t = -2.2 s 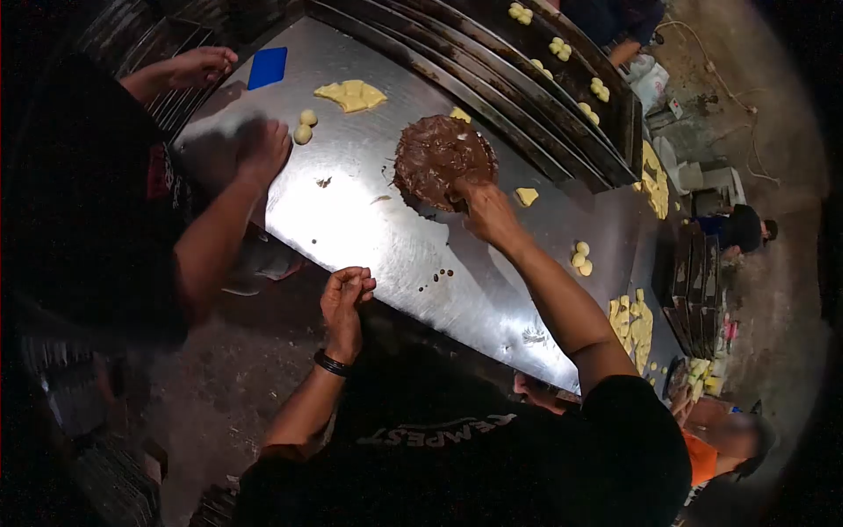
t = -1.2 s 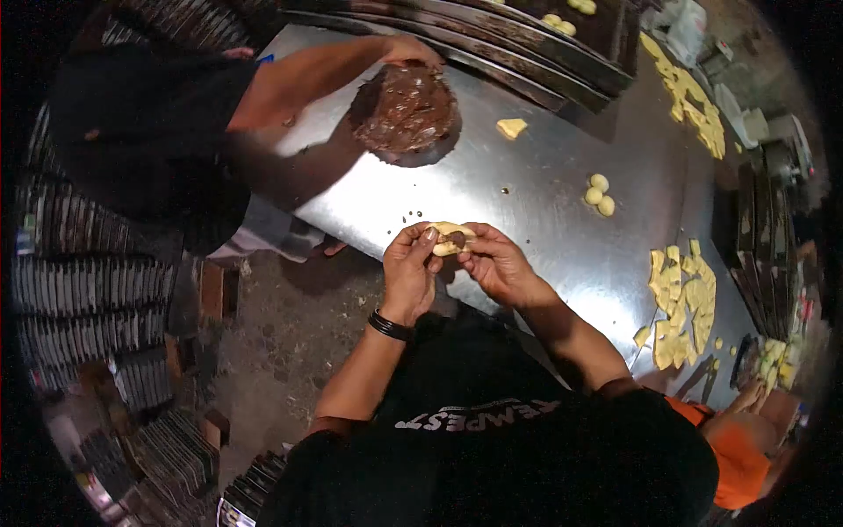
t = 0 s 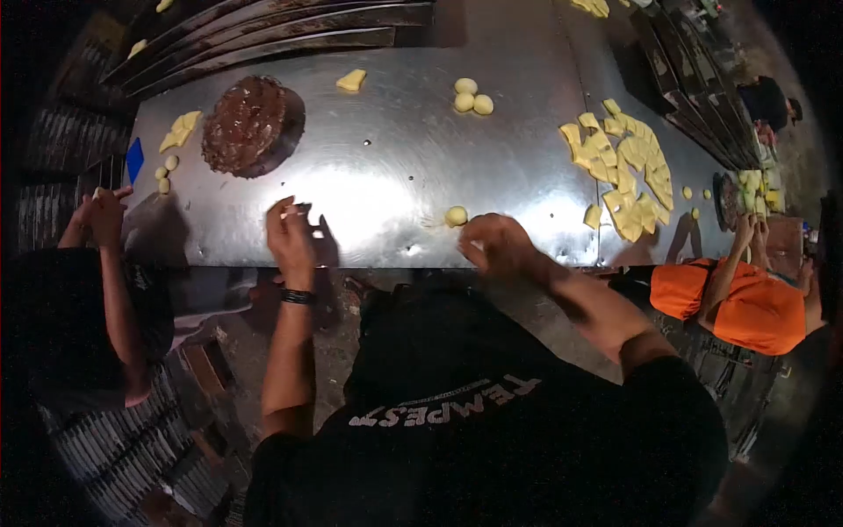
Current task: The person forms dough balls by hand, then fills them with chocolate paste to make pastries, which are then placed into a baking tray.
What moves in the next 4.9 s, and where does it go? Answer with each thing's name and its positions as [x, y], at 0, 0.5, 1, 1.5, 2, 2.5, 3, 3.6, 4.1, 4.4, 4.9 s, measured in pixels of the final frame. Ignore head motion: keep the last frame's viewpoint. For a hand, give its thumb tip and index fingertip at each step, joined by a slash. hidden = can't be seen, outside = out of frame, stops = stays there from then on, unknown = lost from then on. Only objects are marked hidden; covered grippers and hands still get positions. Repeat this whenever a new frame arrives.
filled yellow dough piece: [456, 216] [467, 154] [483, 155] hidden hidden hidden hidden hidden hidden hidden hidden
cluster of dough balls: [472, 97] [472, 97] [472, 97] [472, 97] [474, 99] [447, 95] outside [223, 2] stops
filled yellow dough piece: hidden hidden hidden hidden hidden hidden hidden hidden hidden [655, 223] [637, 226]
left hand: [292, 207]/[294, 199] [295, 220]/[272, 207] [332, 236]/[318, 202] [420, 91]/[419, 72] [464, 41]/[474, 72] [362, 51]/[388, 63] [160, 231]/[180, 212] [160, 207]/[189, 190] [349, 152]/[380, 154] [552, 133]/[543, 124] [602, 129]/[591, 103]
right hand: [462, 241]/[468, 239] [464, 158]/[464, 154] [481, 156]/[481, 151] [492, 167]/[498, 156] [473, 85]/[478, 87] [438, 85]/[441, 78] outside outside [553, 147]/[546, 139] [645, 227]/[641, 227] [629, 220]/[639, 229]

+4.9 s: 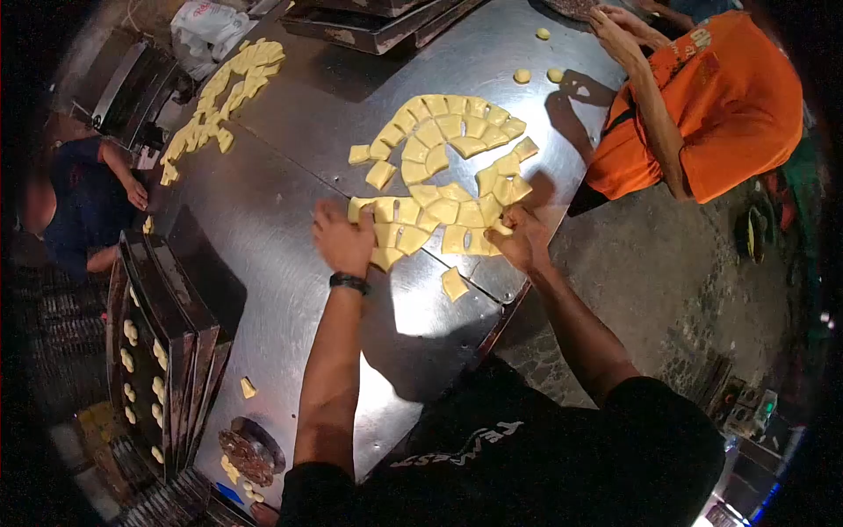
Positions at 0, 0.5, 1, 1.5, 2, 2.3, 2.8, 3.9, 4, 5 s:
bunch of cut dough pieces: [399, 224] [423, 215] [338, 309] [260, 337] stops
filled yellow dough piece: [502, 227] [458, 203] [402, 240] [343, 280] [322, 402] [333, 459] [339, 495] [255, 468] [247, 465] [324, 475]
left hand: [367, 209]/[336, 200] [386, 219]/[377, 213] [286, 305]/[301, 298] [243, 379]/[243, 372] [279, 425]/[276, 421] [286, 481]/[279, 473] [301, 505]/[306, 498] [333, 514]/[330, 509] [344, 516]/[342, 512] [317, 501]/[315, 493]
right hand: [489, 234]/[506, 225] [441, 207]/[455, 190] [346, 291]/[329, 282] [322, 291]/[326, 285] [327, 425]/[307, 403] [322, 477]/[299, 453] [193, 452]/[186, 435] [261, 480]/[260, 485] [251, 475]/[251, 481] [320, 493]/[307, 486]

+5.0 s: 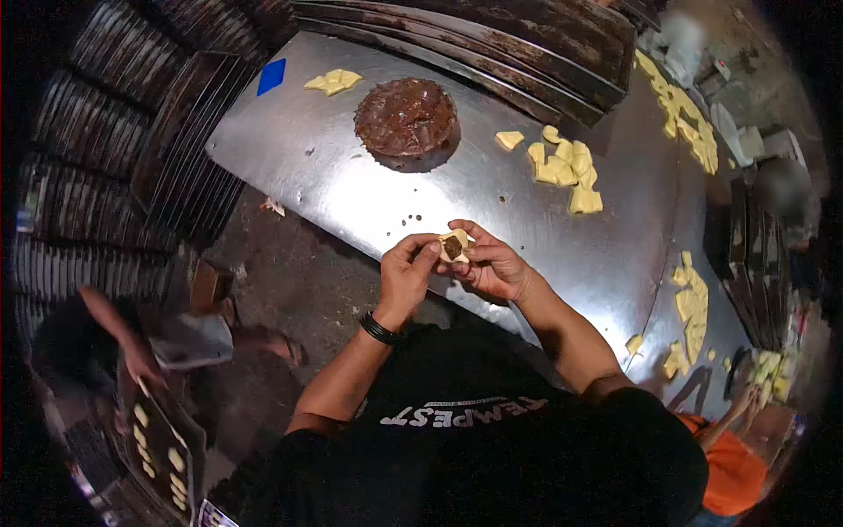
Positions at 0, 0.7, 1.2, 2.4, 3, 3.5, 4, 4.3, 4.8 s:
filled yellow dough piece: [454, 246] [460, 247] [548, 305] [573, 264] [487, 229] stops
filled yellow dough piece: hidden hidden hidden hidden [544, 149] [348, 226] [365, 153] [404, 140] [401, 223]
left hand: [436, 244]/[442, 238] [444, 232]/[462, 241] [503, 258]/[508, 258] [433, 236]/[440, 236] [446, 226]/[451, 220] [350, 195]/[348, 187] [350, 199]/[362, 191] [352, 237]/[355, 232] [377, 214]/[406, 214]
right hand: [471, 254]/[452, 226] [474, 249]/[474, 235] [556, 316]/[559, 317] [564, 260]/[575, 251] [540, 156]/[546, 153] [370, 239]/[376, 213] [404, 160]/[383, 146] [422, 144]/[408, 139] [430, 228]/[410, 202]

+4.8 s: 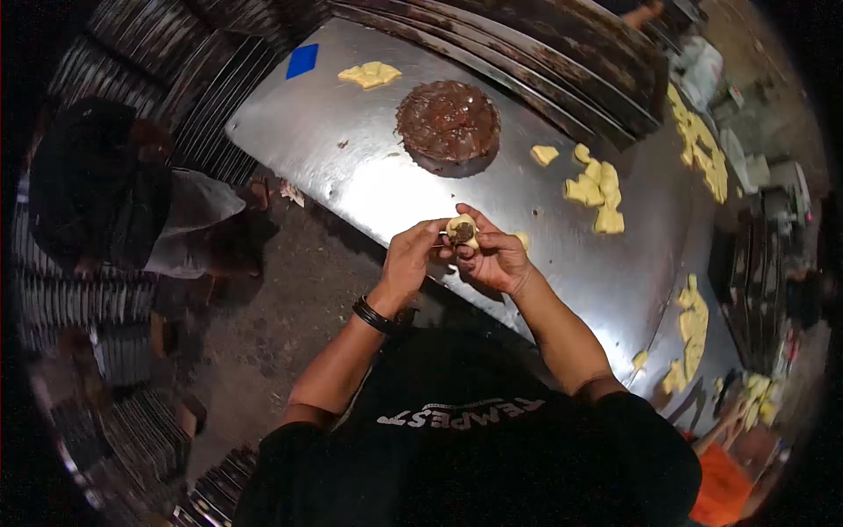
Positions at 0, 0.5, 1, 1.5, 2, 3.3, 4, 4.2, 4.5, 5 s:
filled yellow dough piece: [462, 233] [430, 265] [550, 270] [544, 299] [565, 322] [537, 241] stops
filled yellow dough piece: [544, 154] [544, 154] [544, 154] [544, 154] [544, 154] [499, 173] [414, 230] [453, 124] [441, 172] [410, 262]
left hand: [430, 220]/[455, 222] [405, 256]/[417, 254] [551, 303]/[557, 284] [460, 245]/[466, 236] [409, 257]/[420, 248] [464, 200]/[457, 188] [372, 210]/[384, 188] [392, 218]/[395, 205] [367, 224]/[376, 216] [389, 256]/[397, 247]
right hand: [480, 238]/[458, 209] [447, 268]/[440, 258] [553, 284]/[557, 271] [537, 294]/[541, 291] [561, 318]/[565, 316] [502, 180]/[508, 167] [418, 232]/[401, 210] [463, 140]/[447, 130] [450, 172]/[436, 162] [422, 272]/[417, 245]

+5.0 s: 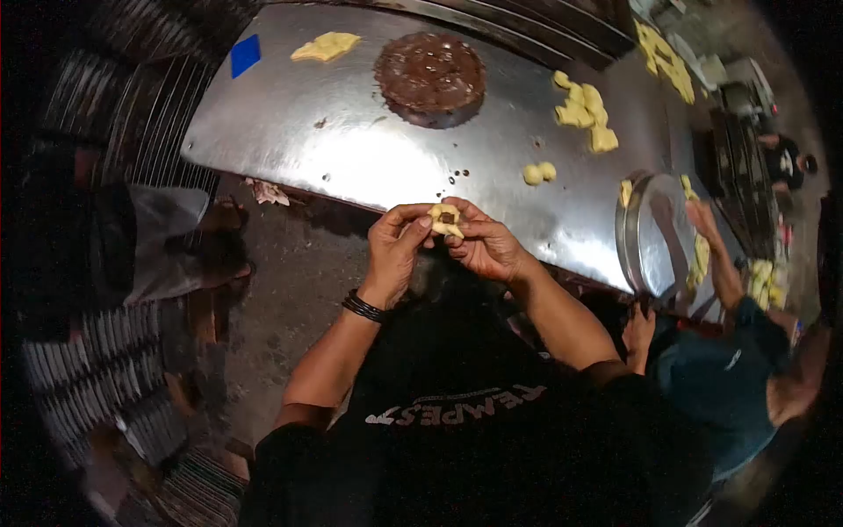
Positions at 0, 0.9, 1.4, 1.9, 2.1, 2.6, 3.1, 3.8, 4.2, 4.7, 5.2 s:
filled yellow dough piece: [445, 220] [579, 226] [581, 243] [603, 234] [595, 218] [603, 228] [549, 163] [608, 210] [590, 251] [560, 240] [590, 251]
left hand: [426, 219]/[430, 207] [570, 240]/[573, 236] [445, 275]/[449, 266] [449, 250]/[453, 243] [497, 205]/[498, 203] [525, 150]/[517, 145] [481, 156]/[478, 155] [423, 220]/[425, 209] [586, 262]/[597, 237] [538, 221]/[546, 211] [477, 225]/[477, 214]
right hand: [462, 226]/[444, 201] [578, 247]/[581, 234] [578, 241]/[574, 234] [602, 228]/[603, 224] [592, 212]/[596, 208] [592, 216]/[598, 209] [547, 133]/[535, 125] [618, 201]/[608, 197] [596, 247]/[579, 238] [571, 232]/[562, 227] [588, 252]/[587, 246]

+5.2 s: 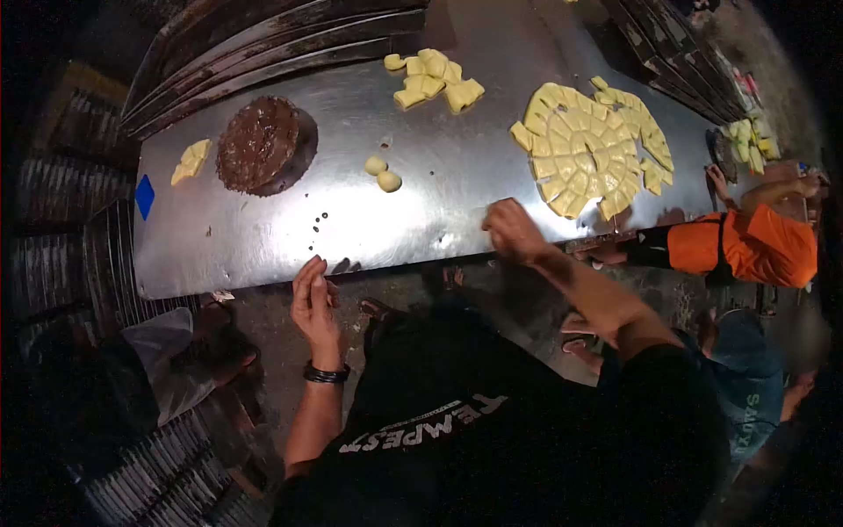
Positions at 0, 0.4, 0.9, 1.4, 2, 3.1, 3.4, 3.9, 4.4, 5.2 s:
filled yellow dough piece: [495, 223] [518, 210] [456, 183] [394, 160] stops
filled yellow dough piece: hidden hidden hidden hidden [556, 95] [262, 162] [257, 184] [346, 186] [451, 194] [408, 223]
left hand: [319, 277]/[322, 263] [363, 241]/[361, 228] [317, 165]/[342, 160] [336, 154]/[348, 156] [472, 159]/[467, 156] [211, 253]/[211, 242] [109, 191]/[107, 170] [561, 181]/[559, 136] [394, 183]/[402, 171] [395, 224]/[406, 215]
right hand: [493, 226]/[488, 220] [510, 216]/[507, 211] [450, 170]/[456, 169] [477, 81]/[480, 70] [558, 98]/[551, 85] [274, 163]/[253, 165] [257, 179]/[249, 177] [437, 140]/[401, 131] [464, 193]/[437, 167] [419, 216]/[402, 198]

